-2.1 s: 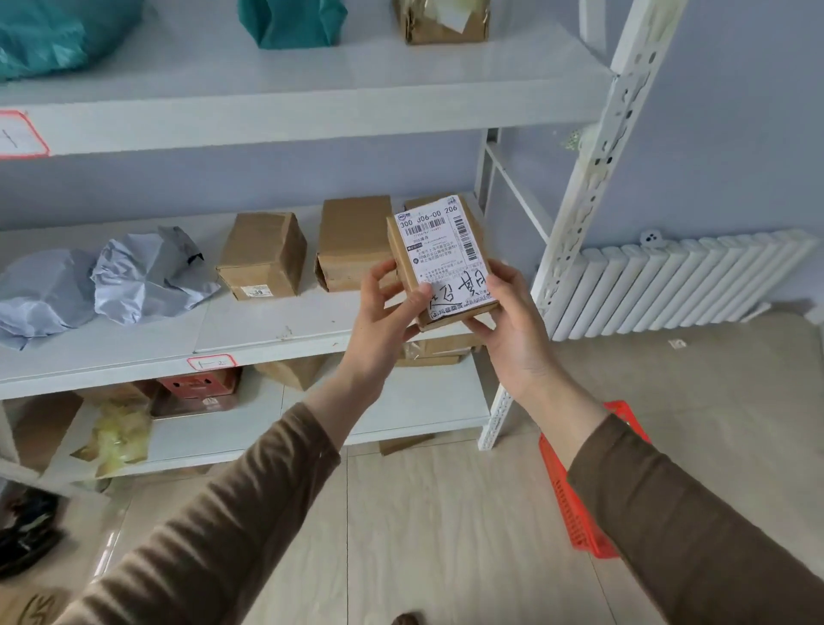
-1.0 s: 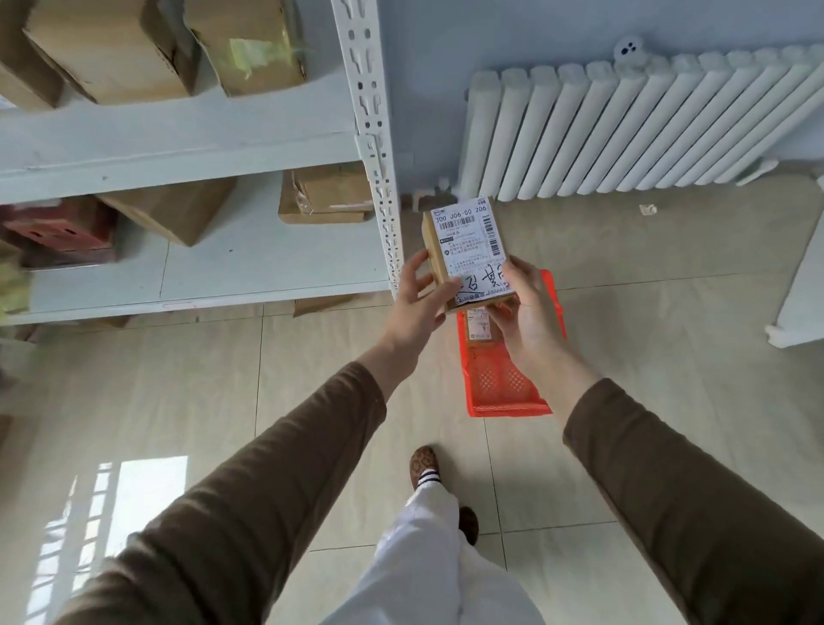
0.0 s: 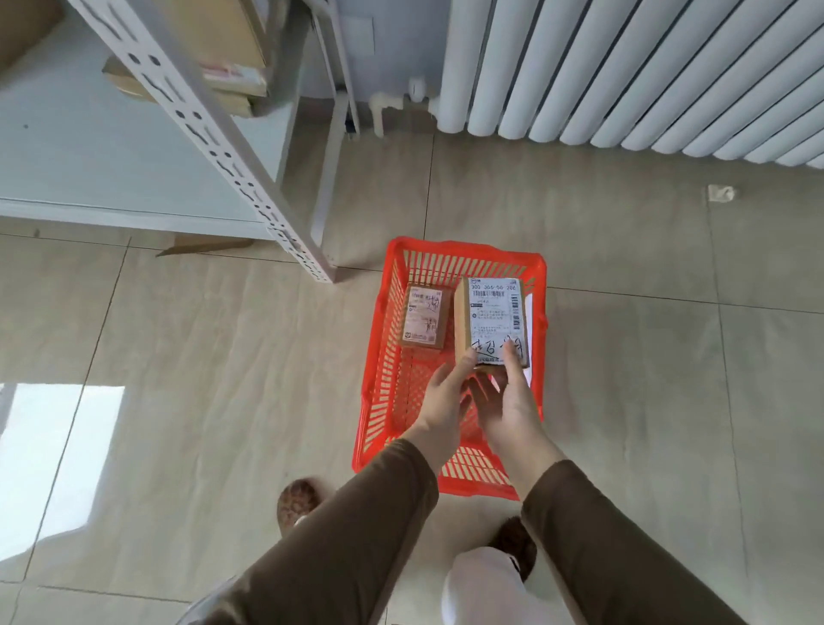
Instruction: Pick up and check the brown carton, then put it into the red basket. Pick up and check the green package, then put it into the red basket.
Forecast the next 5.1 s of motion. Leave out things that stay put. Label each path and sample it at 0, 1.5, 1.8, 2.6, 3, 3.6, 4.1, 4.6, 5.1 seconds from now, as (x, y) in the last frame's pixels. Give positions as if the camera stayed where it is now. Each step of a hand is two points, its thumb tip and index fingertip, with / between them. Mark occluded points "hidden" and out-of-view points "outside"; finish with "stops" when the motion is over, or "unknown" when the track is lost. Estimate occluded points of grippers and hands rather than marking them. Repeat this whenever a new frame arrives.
small flat carton with white label: (491, 321) (471, 318) stops
left hand: (483, 353)/(474, 355) (438, 336)/(449, 344) (274, 219)/(303, 238) unknown
right hand: (502, 344)/(486, 347) (455, 327)/(452, 333) (326, 224)/(350, 221) unknown

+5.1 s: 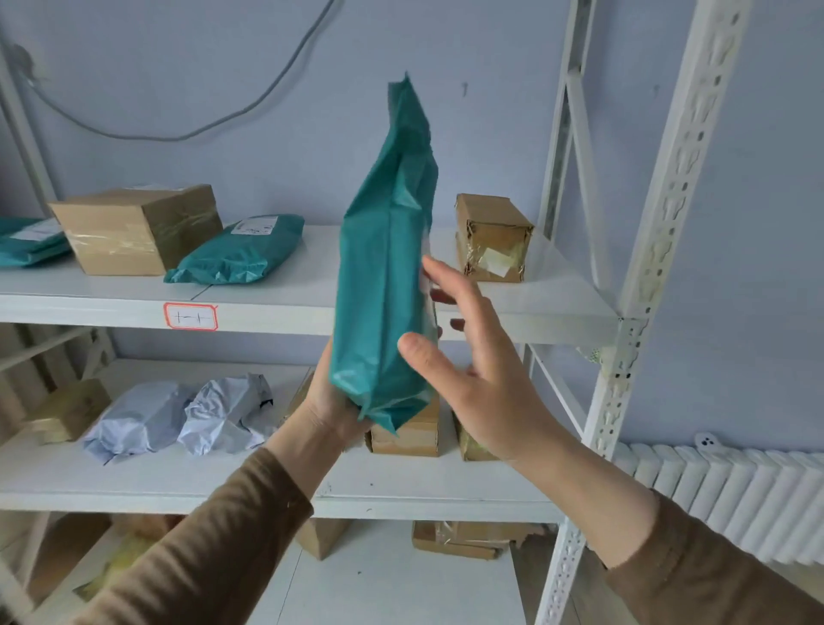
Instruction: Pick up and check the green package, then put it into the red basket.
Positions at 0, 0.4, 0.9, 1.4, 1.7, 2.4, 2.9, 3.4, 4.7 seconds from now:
long green plastic package: (386, 264) (429, 269) (488, 312) (479, 305) (436, 283) (542, 338) (662, 410) (730, 527) outside
left hand: (372, 314)/(409, 311) (419, 324)/(408, 293) (443, 342)/(420, 282) (473, 362)/(477, 363) (452, 343)/(426, 315) (523, 428)/(503, 378) (644, 506)/(614, 446) (755, 608)/(709, 571) outside
right hand: (402, 336)/(426, 263) (490, 323)/(471, 294) (499, 318)/(452, 329) (491, 378)/(494, 363) (519, 314)/(486, 315) (550, 445)/(559, 404) (667, 529)/(669, 486) (771, 619)/(758, 589) outside

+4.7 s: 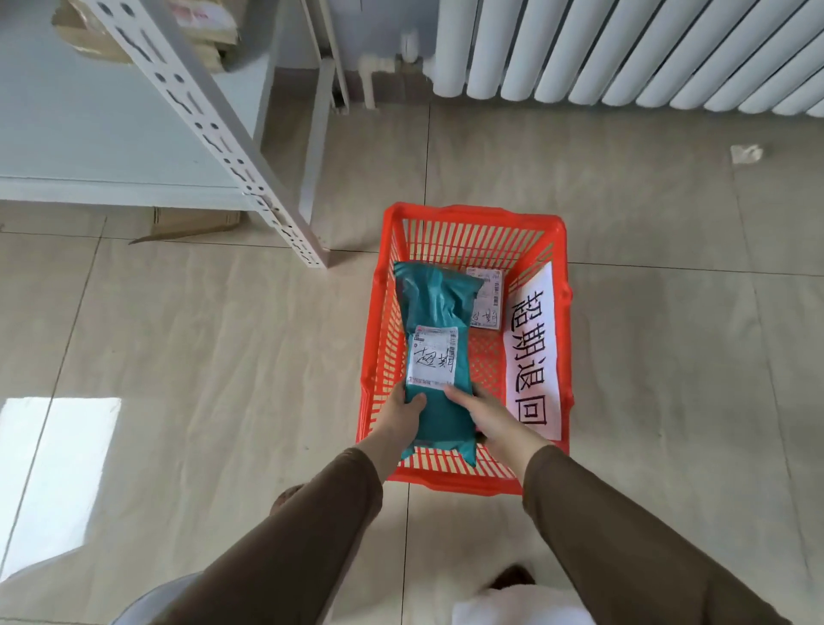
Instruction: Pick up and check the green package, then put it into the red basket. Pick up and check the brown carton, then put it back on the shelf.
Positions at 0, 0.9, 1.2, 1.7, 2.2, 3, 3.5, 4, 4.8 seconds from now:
long green plastic package: (436, 358) (423, 366) (422, 367) (414, 367) stops
left hand: (421, 391)/(411, 378) (405, 401)/(386, 393) (406, 404)/(397, 390) (293, 364)/(264, 339) unknown
right hand: (441, 386)/(444, 381) (420, 396)/(429, 380) (420, 402)/(431, 388) (339, 326)/(371, 302) unknown

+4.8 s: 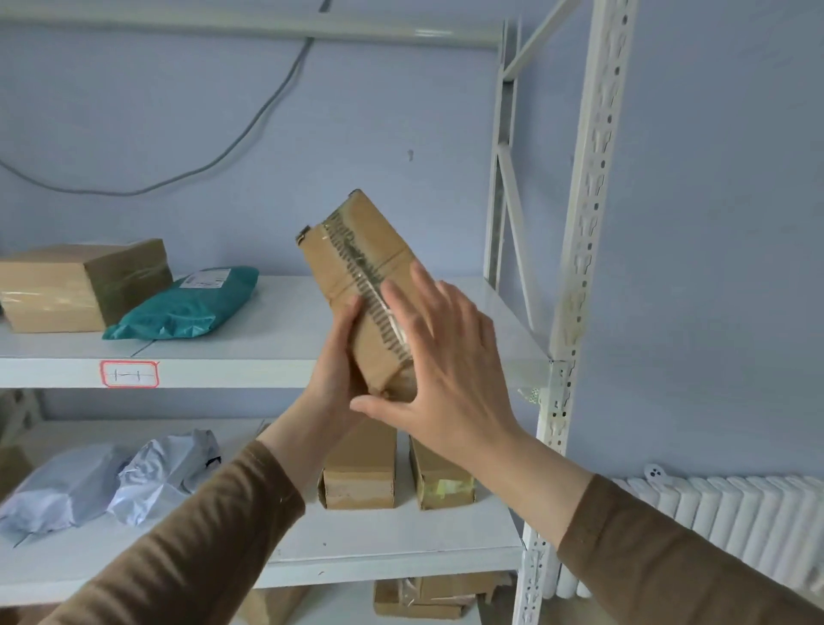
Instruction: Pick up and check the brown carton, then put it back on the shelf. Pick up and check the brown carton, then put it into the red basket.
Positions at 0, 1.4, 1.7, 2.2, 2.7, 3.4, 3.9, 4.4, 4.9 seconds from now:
long worn taped carton: (367, 290) (396, 323) (417, 299) (413, 291) (418, 292) (418, 331) stops
brown carton with yellow tape and handwriting: (442, 477) (442, 477) (442, 477) (442, 477) (442, 477) (442, 477) (441, 462) (447, 500) (423, 480)
left hand: (364, 295)/(399, 299) (352, 335)/(386, 335) (379, 297)/(392, 299) (399, 282)/(408, 288) (400, 270)/(388, 275) (426, 443)/(414, 434) (424, 467)/(416, 465) (416, 470)/(417, 480) (378, 500)/(397, 504)
right hand: (354, 392)/(393, 278) (428, 317)/(408, 327) (442, 294)/(444, 304) (434, 276)/(423, 286) (442, 271)/(444, 284) (469, 439)/(474, 430) (462, 464)/(465, 467) (471, 476)/(478, 487) (406, 535)/(427, 484)

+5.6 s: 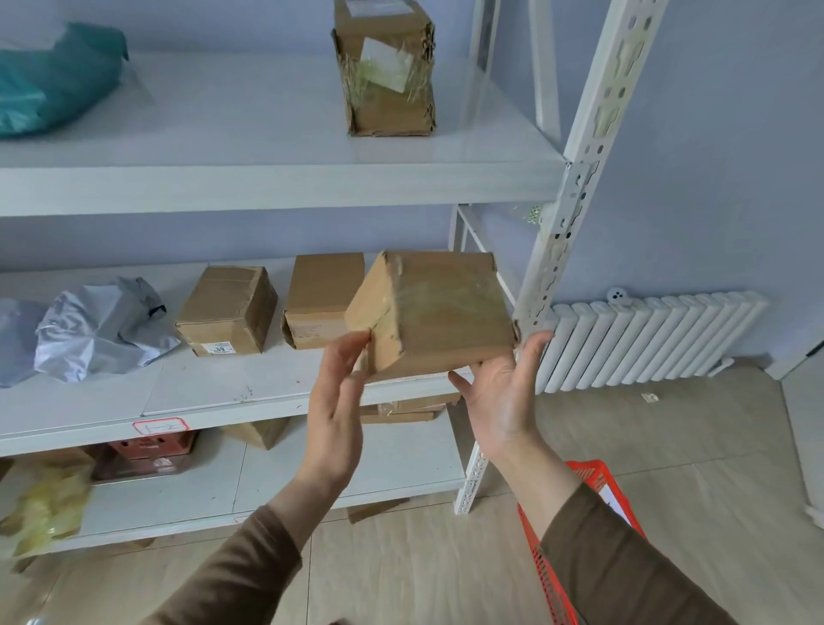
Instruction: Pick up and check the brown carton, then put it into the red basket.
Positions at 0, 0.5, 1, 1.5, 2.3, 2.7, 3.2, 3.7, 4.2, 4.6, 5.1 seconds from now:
brown carton with yellow tape and handwriting: (431, 313) (411, 346) (411, 327) (425, 376) (482, 421) (538, 417) (672, 443) (686, 498) (659, 554) (623, 572) (609, 577)
left hand: (359, 367)/(369, 339) (371, 361)/(378, 351) (389, 374)/(375, 334) (406, 360)/(368, 295) (460, 415)/(456, 404) (523, 419)/(513, 415) (665, 472)/(628, 461) (682, 519)/(673, 516) (657, 567)/(646, 565) (616, 581)/(611, 582) (605, 592)/(584, 575)
right hand: (541, 323)/(474, 308) (491, 327)/(445, 332) (447, 352)/(449, 360) (454, 378)/(449, 350) (543, 396)/(531, 385) (572, 433)/(555, 414) (709, 449)/(681, 448) (713, 492)/(692, 500) (683, 550)/(669, 561) (645, 573)/(637, 577) (635, 587)/(630, 578)

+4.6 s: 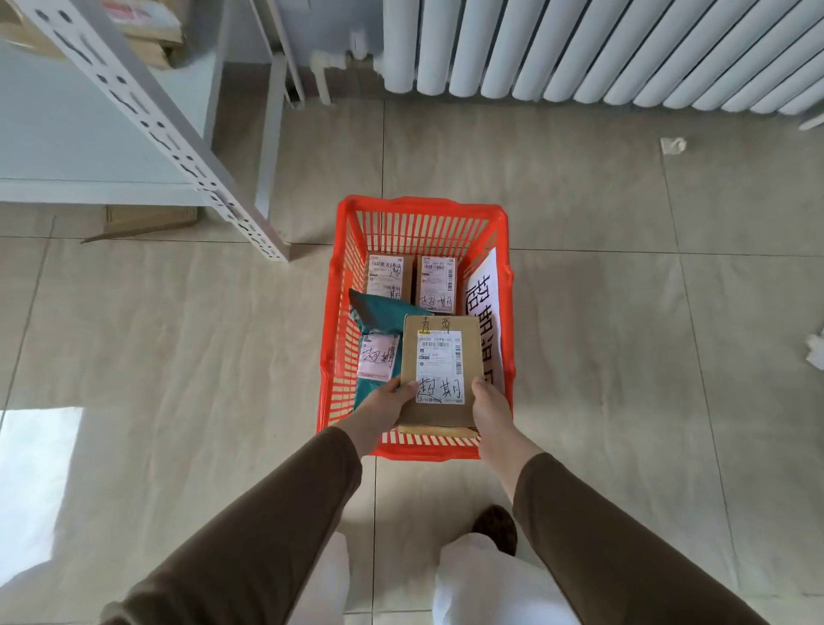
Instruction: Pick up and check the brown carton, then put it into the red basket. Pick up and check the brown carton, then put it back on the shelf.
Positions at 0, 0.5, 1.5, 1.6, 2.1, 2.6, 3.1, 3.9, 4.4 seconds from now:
left hand: (417, 383)/(417, 382) (417, 389)/(405, 362) (375, 366)/(345, 304) (333, 341)/(293, 266) unknown
right hand: (477, 380)/(462, 383) (468, 390)/(474, 376) (430, 346)/(440, 326) (404, 302)/(417, 276) unknown

